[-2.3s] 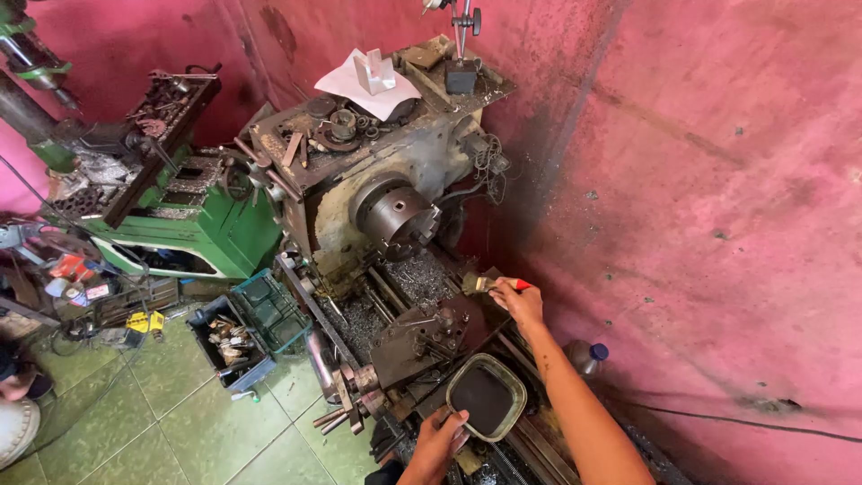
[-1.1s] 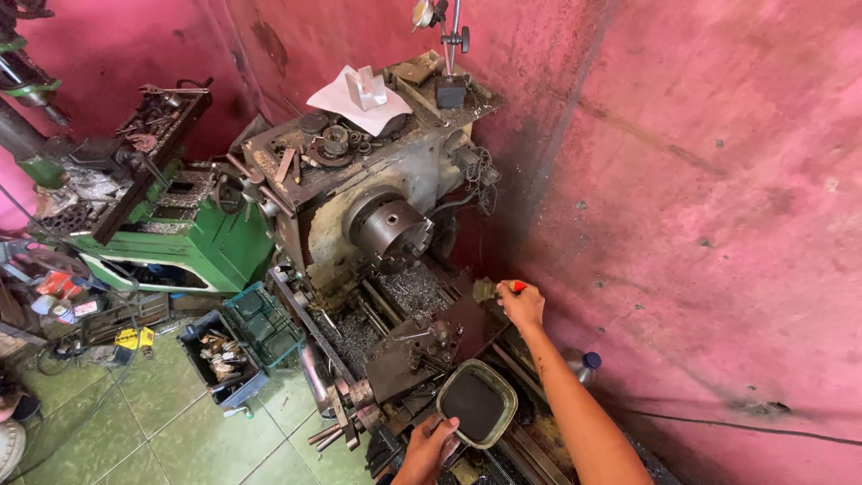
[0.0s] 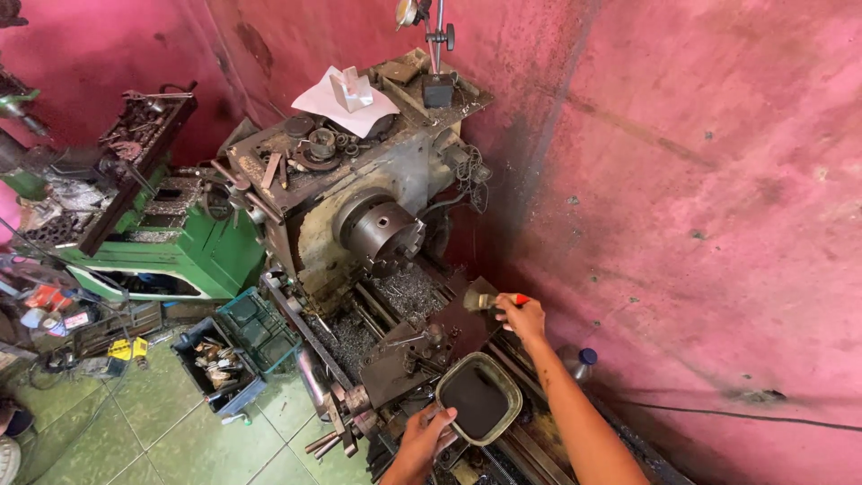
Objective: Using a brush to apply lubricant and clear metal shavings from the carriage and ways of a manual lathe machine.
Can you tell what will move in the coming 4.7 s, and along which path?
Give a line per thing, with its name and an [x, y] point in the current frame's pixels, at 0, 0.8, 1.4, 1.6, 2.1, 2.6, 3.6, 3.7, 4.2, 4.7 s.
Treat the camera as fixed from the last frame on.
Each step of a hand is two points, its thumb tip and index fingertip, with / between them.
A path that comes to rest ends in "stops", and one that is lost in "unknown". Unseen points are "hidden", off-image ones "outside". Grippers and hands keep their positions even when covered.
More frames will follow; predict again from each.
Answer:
paintbrush with red-tipped wooden handle: [494, 300] [501, 287] [502, 289] [506, 297] [522, 358] [518, 406] [509, 310] [512, 308] [511, 313] [507, 306]
left hand: [451, 402]/[441, 406] [450, 411]/[436, 414] [454, 411]/[443, 407] [456, 409]/[445, 411] [465, 401]/[452, 403] [469, 413]/[459, 409] [458, 422]/[449, 428] [456, 421]/[441, 424] [458, 420]/[443, 416] [451, 424]/[442, 419]
right hand: [500, 298]/[497, 296] [506, 284]/[504, 286] [507, 287]/[504, 286] [508, 297]/[508, 296] [532, 360]/[523, 356] [520, 408]/[517, 401] [516, 307]/[511, 307] [519, 305]/[513, 305] [517, 311]/[513, 313] [516, 303]/[510, 304]

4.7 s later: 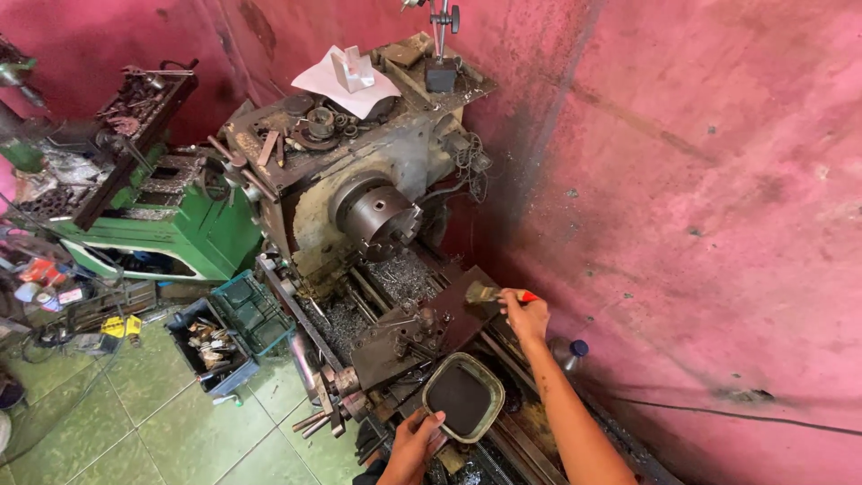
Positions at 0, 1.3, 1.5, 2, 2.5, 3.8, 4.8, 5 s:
paintbrush with red-tipped wooden handle: [500, 295] [501, 308] [505, 298] [506, 301] [485, 327] [478, 323] stops
left hand: [439, 408]/[430, 404] [433, 409]/[416, 416] [433, 410]/[418, 412] [434, 410]/[431, 410] [427, 408]/[418, 409] stops
right hand: [508, 292]/[502, 293] [500, 307]/[502, 303] [503, 300]/[503, 296] [504, 307]/[504, 297] [476, 327]/[476, 329] [486, 331]/[473, 311] [462, 321]/[458, 316] [465, 319]/[462, 320]

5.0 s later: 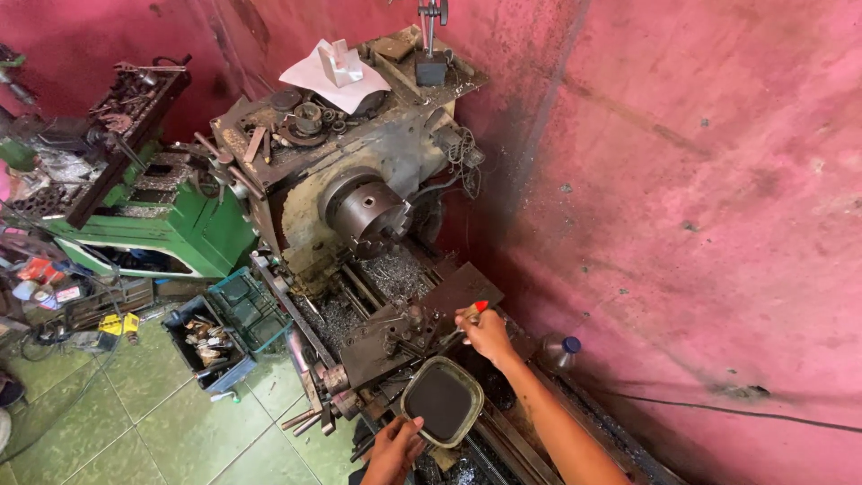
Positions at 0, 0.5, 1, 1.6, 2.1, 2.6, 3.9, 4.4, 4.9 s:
paintbrush with red-tipped wooden handle: [466, 318] [458, 315] [459, 303] [461, 299] [450, 296] [445, 293] [444, 286] stops
right hand: [457, 318]/[455, 319] [452, 321]/[449, 316] [461, 304]/[458, 295] [461, 300]/[459, 294] [444, 297]/[442, 294] [440, 298]/[435, 293] [444, 289]/[440, 285] stops

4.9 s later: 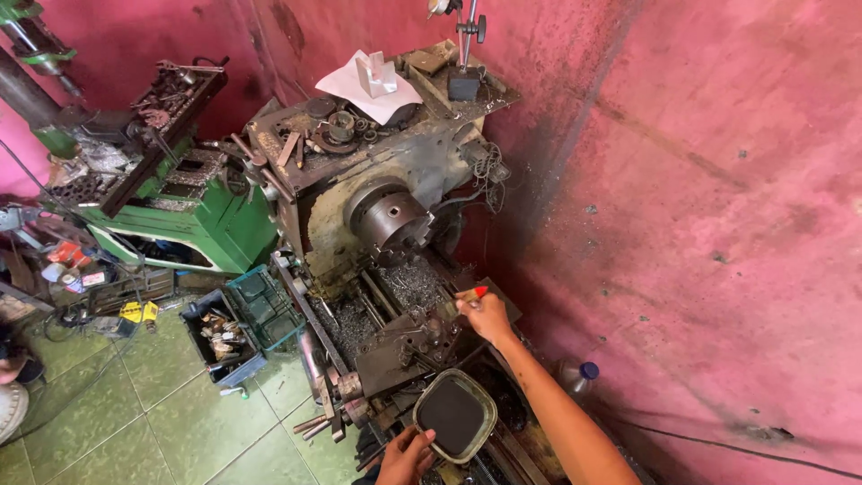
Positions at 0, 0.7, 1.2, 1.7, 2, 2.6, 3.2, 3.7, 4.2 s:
paintbrush with red-tipped wooden handle: [467, 299] [477, 300] [469, 299] [479, 288] [474, 290] [471, 302] [483, 326] [498, 309] [516, 326]
right hand: [460, 304]/[455, 298] [474, 301]/[470, 295] [466, 303]/[464, 297] [477, 292]/[473, 284] [472, 290]/[469, 285] [466, 306]/[462, 300] [479, 327]/[476, 317] [502, 314]/[492, 303] [514, 327]/[511, 319]

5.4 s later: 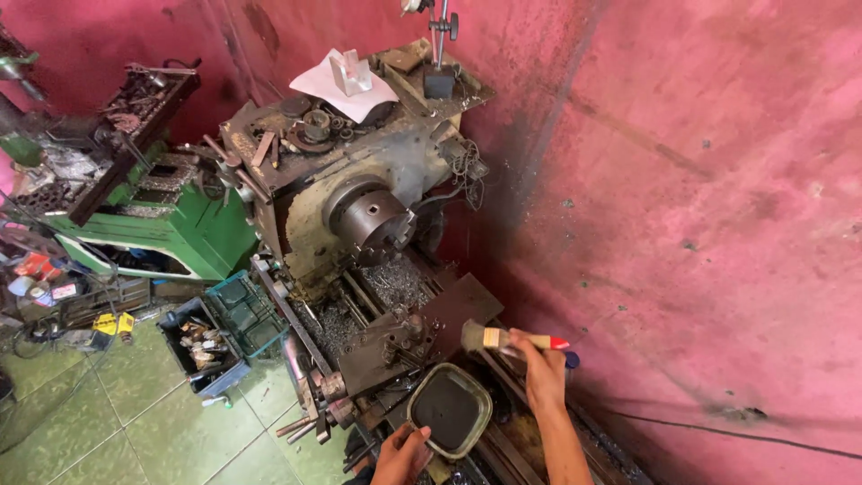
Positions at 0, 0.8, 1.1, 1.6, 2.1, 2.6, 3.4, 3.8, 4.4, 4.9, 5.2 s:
paintbrush with red-tipped wooden handle: [513, 339] [484, 318] [497, 317] [488, 314] [474, 307] [474, 299] [463, 297] [470, 284] stops
left hand: [424, 428]/[402, 440] [423, 419]/[406, 424] [422, 422]/[406, 427] [420, 419]/[404, 426] [416, 418]/[402, 422] [413, 420]/[399, 425] [413, 420]/[398, 428] [411, 421]/[398, 427] [410, 419]/[399, 426] [412, 419]/[397, 429] [412, 418]/[404, 421]
right hand: [514, 335]/[514, 331] [480, 319]/[478, 318] [495, 317]/[492, 311] [486, 313]/[485, 307] [472, 309]/[470, 304] [473, 305]/[469, 299] [459, 300]/[458, 297] [468, 289]/[466, 283] stops

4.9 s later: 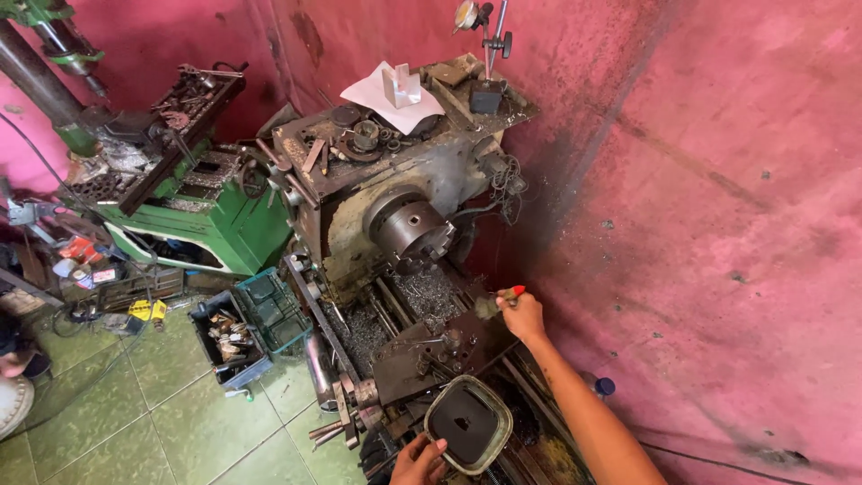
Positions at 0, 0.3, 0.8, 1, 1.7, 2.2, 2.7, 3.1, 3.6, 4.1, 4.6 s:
paintbrush with red-tipped wooden handle: [500, 299] [500, 297] [512, 299] [503, 300] [503, 301] [509, 309] [518, 327] [521, 338] [517, 348] [510, 350] [522, 332]
left hand: [439, 431]/[421, 440] [439, 431]/[429, 433] [442, 431]/[430, 435] [443, 431]/[435, 430] [444, 430]/[431, 436] [446, 431]/[429, 437] [448, 433]/[429, 441] [449, 442]/[427, 444] [450, 446]/[441, 437] [447, 448]/[424, 444] [448, 443]/[427, 447]
right hand: [500, 299]/[497, 294] [501, 303]/[496, 295] [512, 300]/[509, 293] [501, 306]/[497, 297] [497, 306]/[493, 299] [507, 316]/[501, 306] [517, 331]/[513, 324] [519, 339]/[517, 333] [513, 349]/[509, 344] [506, 353]/[503, 342] [520, 335]/[517, 327]

